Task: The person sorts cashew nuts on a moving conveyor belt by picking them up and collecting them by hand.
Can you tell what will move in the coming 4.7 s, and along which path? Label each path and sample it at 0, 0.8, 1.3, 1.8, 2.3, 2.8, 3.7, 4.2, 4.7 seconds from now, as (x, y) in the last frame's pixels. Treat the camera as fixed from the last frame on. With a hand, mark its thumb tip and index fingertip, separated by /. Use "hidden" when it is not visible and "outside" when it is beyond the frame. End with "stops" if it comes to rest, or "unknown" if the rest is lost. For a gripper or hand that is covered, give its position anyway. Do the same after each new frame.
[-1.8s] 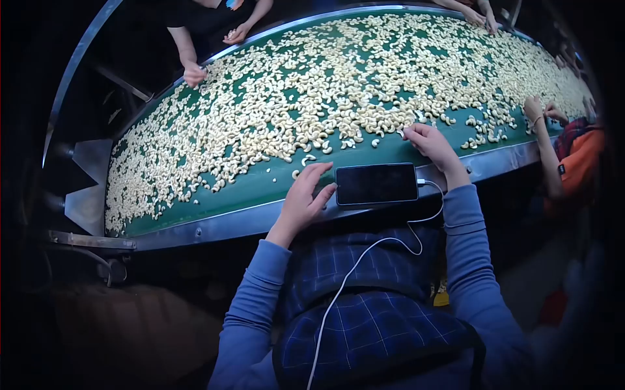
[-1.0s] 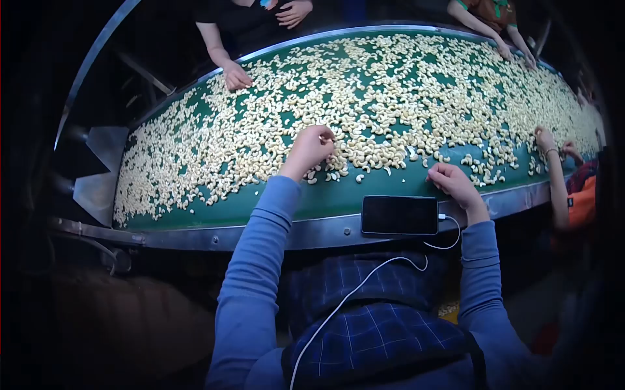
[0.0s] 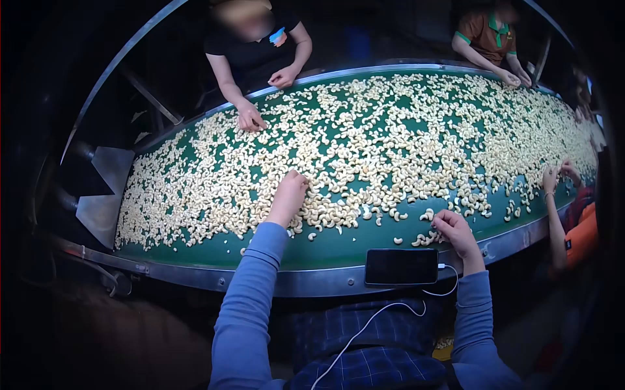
handful of cashews: hidden hidden hidden (378, 194) (364, 215) (456, 200) (495, 198) (502, 193) hidden
left hand: (306, 185)/(304, 184) (379, 191)/(376, 192) (386, 188)/(383, 185) (379, 182)/(380, 185) (373, 206)/(369, 211) (441, 197)/(448, 202) (490, 184)/(497, 192) (495, 178)/(503, 186) (502, 159)/(498, 161)
right hand: (436, 219)/(435, 226) (410, 184)/(411, 181) (397, 186)/(399, 184) (406, 187)/(408, 184) (400, 199)/(401, 191) (467, 184)/(463, 185) (503, 173)/(503, 172) (503, 164)/(503, 162) (510, 154)/(509, 151)

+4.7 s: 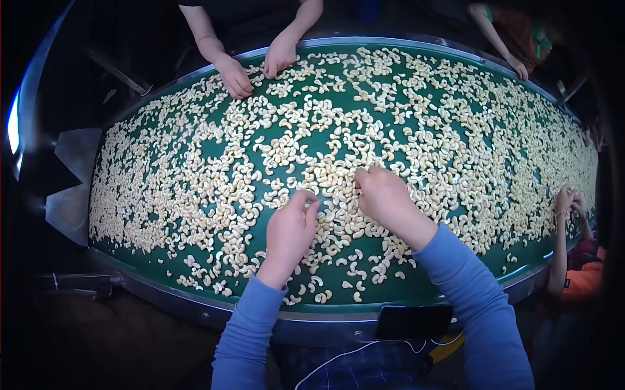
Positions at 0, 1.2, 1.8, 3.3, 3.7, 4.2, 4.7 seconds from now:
left hand: (317, 208)/(312, 210) (341, 253)/(330, 253) (384, 261)/(394, 266) (507, 217)/(509, 211) (500, 184)/(499, 181) (489, 142)/(490, 139) (524, 190)/(521, 187)
right hand: (367, 192)/(365, 187) (412, 241)/(408, 238) (412, 266)/(405, 269) (517, 203)/(514, 203) (568, 251)/(563, 261) (568, 244)/(563, 243) (559, 227)/(558, 223)

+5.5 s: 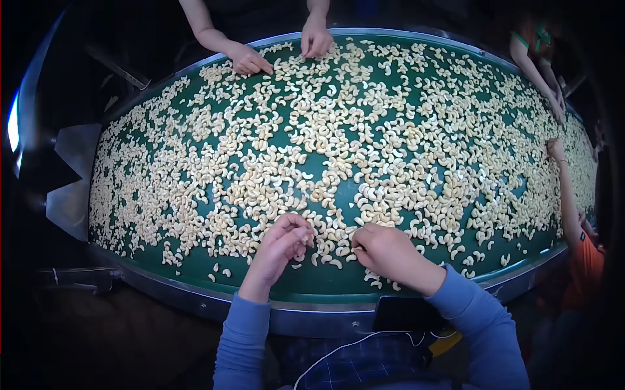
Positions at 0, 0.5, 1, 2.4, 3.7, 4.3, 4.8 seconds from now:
handful of cashews: (301, 240) (292, 265) (315, 253) hidden hidden hidden hidden
left hand: (311, 232)/(310, 233) (307, 263)/(301, 258) (315, 235)/(319, 238) (402, 176)/(392, 175) (562, 213)/(559, 217) (551, 209)/(553, 191) (553, 206)/(552, 199)
right hand: (360, 252)/(359, 246) (328, 258)/(330, 251) (369, 187)/(376, 186) (498, 221)/(496, 235) (551, 212)/(551, 213) (560, 208)/(561, 197) (552, 188)/(552, 188)

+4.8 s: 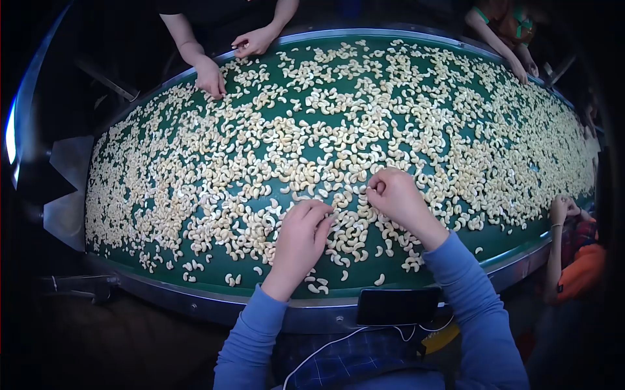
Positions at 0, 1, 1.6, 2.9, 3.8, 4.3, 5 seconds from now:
handful of cashews: hidden hidden hidden (496, 217) (500, 167) hidden hidden
left hand: (330, 224)/(328, 212) (374, 201)/(379, 196) (432, 224)/(434, 232) (494, 194)/(497, 202) (502, 154)/(499, 163) (485, 150)/(479, 153) (497, 165)/(493, 166)
right hand: (370, 190)/(373, 189) (398, 181)/(403, 178) (459, 224)/(456, 204) (528, 198)/(522, 203) (499, 159)/(499, 158) (492, 153)/(492, 152) (543, 178)/(541, 179)

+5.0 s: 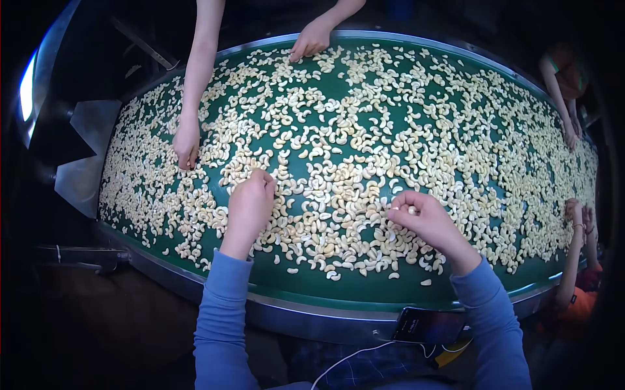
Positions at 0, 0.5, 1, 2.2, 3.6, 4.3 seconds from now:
handful of cashews: hidden (350, 252) (449, 283) (458, 230) (481, 244) hidden
left hand: (274, 182)/(267, 182) (351, 226)/(362, 232) (453, 253)/(456, 274) (464, 205)/(462, 215) (479, 219)/(482, 227) (562, 240)/(560, 242)
right hand: (388, 214)/(394, 215) (444, 254)/(445, 250) (472, 277)/(472, 248) (479, 205)/(479, 199) (499, 217)/(496, 215) (547, 234)/(543, 238)

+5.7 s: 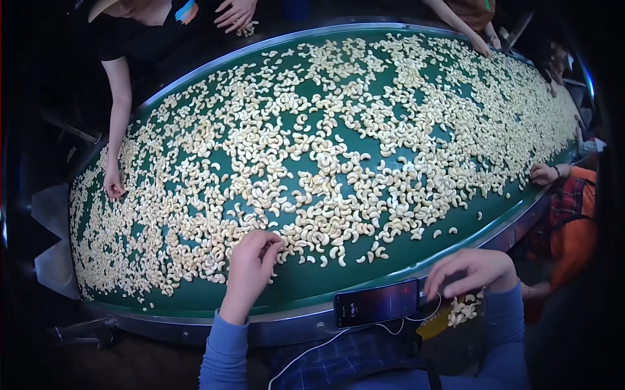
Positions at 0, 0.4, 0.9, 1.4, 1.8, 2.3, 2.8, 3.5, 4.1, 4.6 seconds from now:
handful of cashews: hidden hidden hidden (355, 224) (410, 224) (452, 221) hidden hidden (516, 194) hidden
left hand: (280, 246)/(279, 242) (341, 207)/(339, 203) (357, 230)/(357, 224) (362, 223)/(360, 222) (404, 202)/(416, 209) (448, 194)/(457, 208) (444, 152)/(439, 158) (461, 186)/(455, 191) (510, 177)/(514, 184) (508, 146)/(505, 147)
right hand: (445, 291)/(432, 293) (395, 212)/(398, 208) (412, 218)/(414, 216) (425, 190)/(426, 191) (416, 181)/(418, 174) (469, 208)/(459, 180) (486, 155)/(485, 151) (485, 197)/(482, 192) (523, 164)/(521, 159) (510, 135)/(509, 133)

